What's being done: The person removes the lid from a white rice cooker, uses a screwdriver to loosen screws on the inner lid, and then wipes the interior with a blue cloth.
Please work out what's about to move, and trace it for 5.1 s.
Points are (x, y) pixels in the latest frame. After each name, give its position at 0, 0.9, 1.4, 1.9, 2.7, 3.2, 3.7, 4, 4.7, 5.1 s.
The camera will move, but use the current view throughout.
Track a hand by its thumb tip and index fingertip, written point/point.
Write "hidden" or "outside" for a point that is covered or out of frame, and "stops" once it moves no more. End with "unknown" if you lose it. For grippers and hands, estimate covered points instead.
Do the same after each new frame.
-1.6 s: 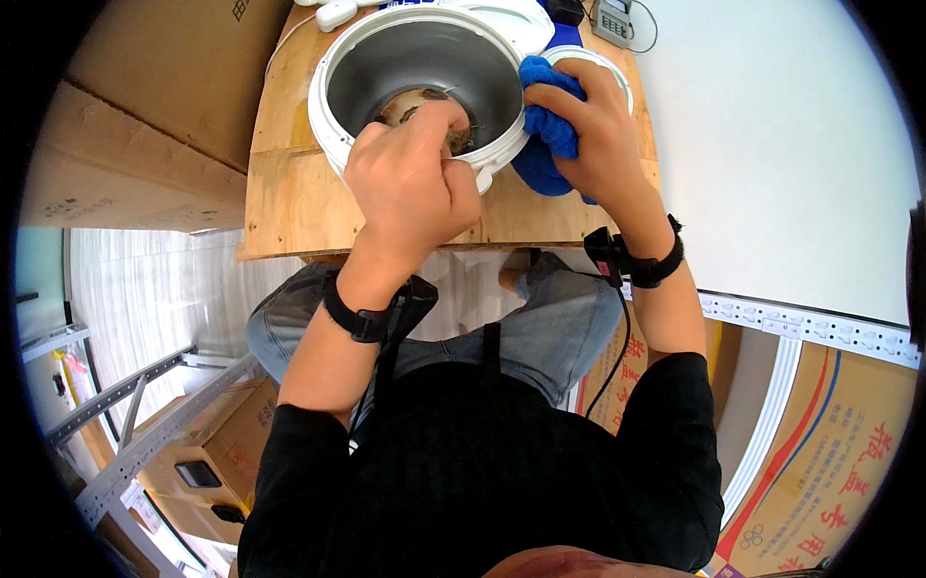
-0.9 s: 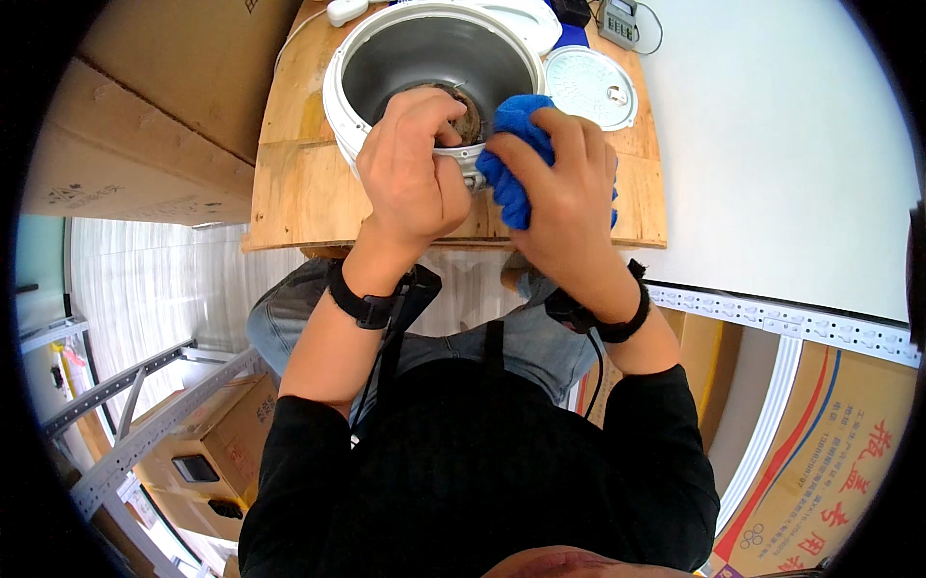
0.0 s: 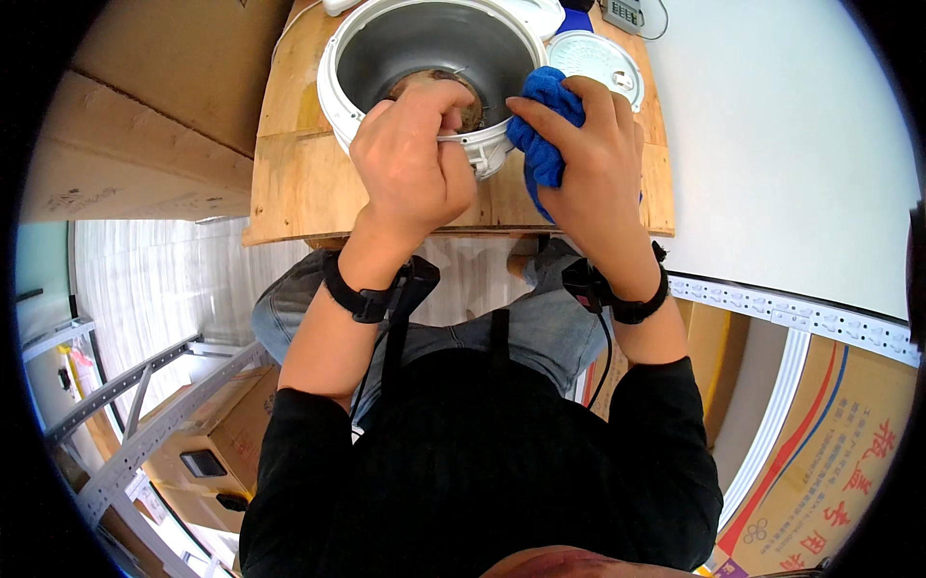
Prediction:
white rice cooker body: (433, 79) (436, 80) (440, 77) (451, 74) (455, 78) (454, 83) (451, 89) stops
blue cloth: (544, 133) (529, 127) (538, 171) (516, 178) (526, 173) (527, 169) (538, 164) (531, 161) (515, 184) (518, 190)
left hand: (426, 129)/(458, 94) (435, 131)/(453, 107) (437, 127)/(455, 117) (432, 130)/(450, 134) stops
right hand: (538, 160)/(516, 106) (532, 166)/(496, 113) (543, 190)/(534, 122) (503, 204)/(502, 151) (509, 199)/(517, 152) (509, 197)/(510, 154) (525, 174)/(527, 130) (515, 187)/(518, 136) (499, 210)/(494, 155) (508, 201)/(516, 140)

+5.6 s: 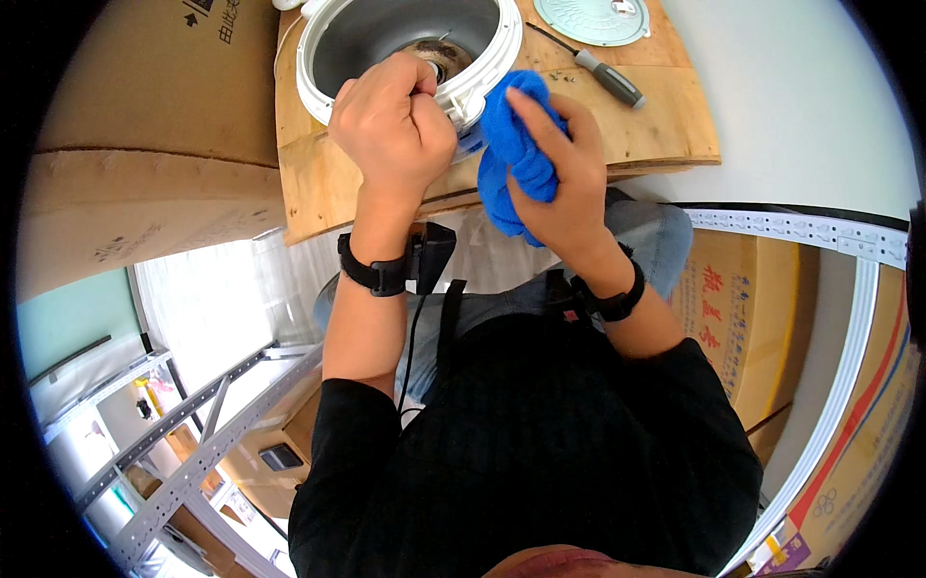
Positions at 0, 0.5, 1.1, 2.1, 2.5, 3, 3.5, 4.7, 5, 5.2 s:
white rice cooker body: (409, 58) (411, 52) (408, 50) (386, 62) stops
blue cloth: (517, 150) (522, 131) (532, 132) (496, 131) (467, 140) (456, 134) (503, 122) (459, 150) (484, 140) (478, 145)
left hand: (413, 91)/(426, 95) (418, 93)/(435, 77) (472, 113)/(474, 57) (432, 124)/(410, 104) (430, 121)/(409, 105) (418, 121)/(409, 104) (437, 118)/(408, 108) (371, 85)/(354, 115) stops
right hand: (517, 165)/(508, 96) (524, 127)/(526, 67) (533, 124)/(536, 67) (495, 143)/(468, 97) (477, 167)/(444, 114) (457, 173)/(424, 117) (501, 124)/(486, 53) (461, 163)/(431, 105) (483, 143)/(462, 84) (479, 150)/(457, 92)

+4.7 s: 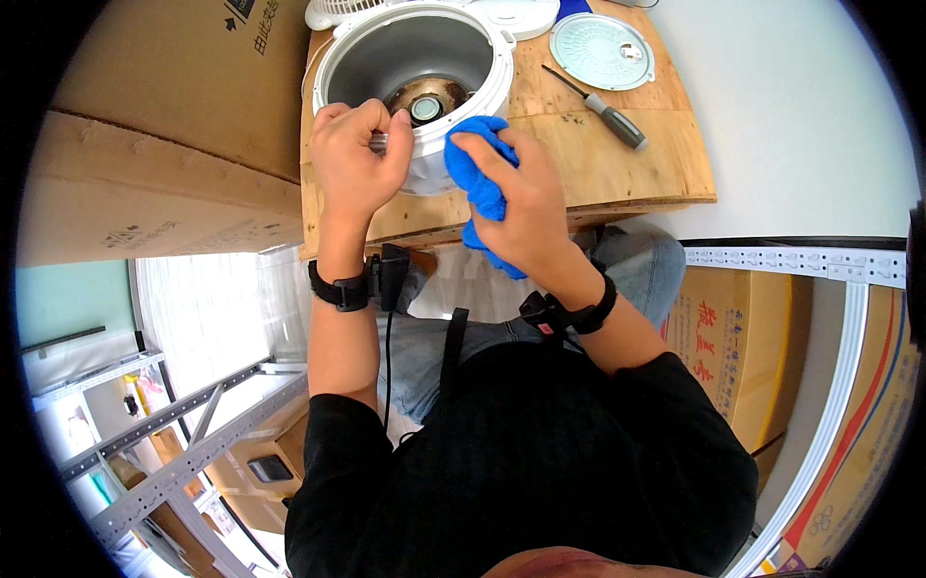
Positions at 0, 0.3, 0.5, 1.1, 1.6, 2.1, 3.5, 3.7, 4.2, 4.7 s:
blue cloth: (480, 181) (503, 173) (498, 178) (509, 171) (496, 165) (509, 172) (504, 172) (490, 170) (504, 164) (506, 169)
left hand: (405, 113)/(386, 140) (407, 113)/(387, 140) (407, 111)/(388, 140) (409, 110)/(389, 139) (409, 110)/(391, 137) (410, 110)/(389, 139) (402, 103)/(402, 96) (451, 95)/(459, 81) (433, 96)/(446, 89) (411, 106)/(421, 107)
right hand: (480, 193)/(460, 137) (501, 176)/(488, 120) (497, 182)/(483, 127) (514, 171)/(499, 116) (493, 186)/(477, 128) (509, 172)/(486, 125) (502, 172)/(485, 119) (489, 186)/(471, 129) (501, 166)/(483, 103) (508, 165)/(485, 113)

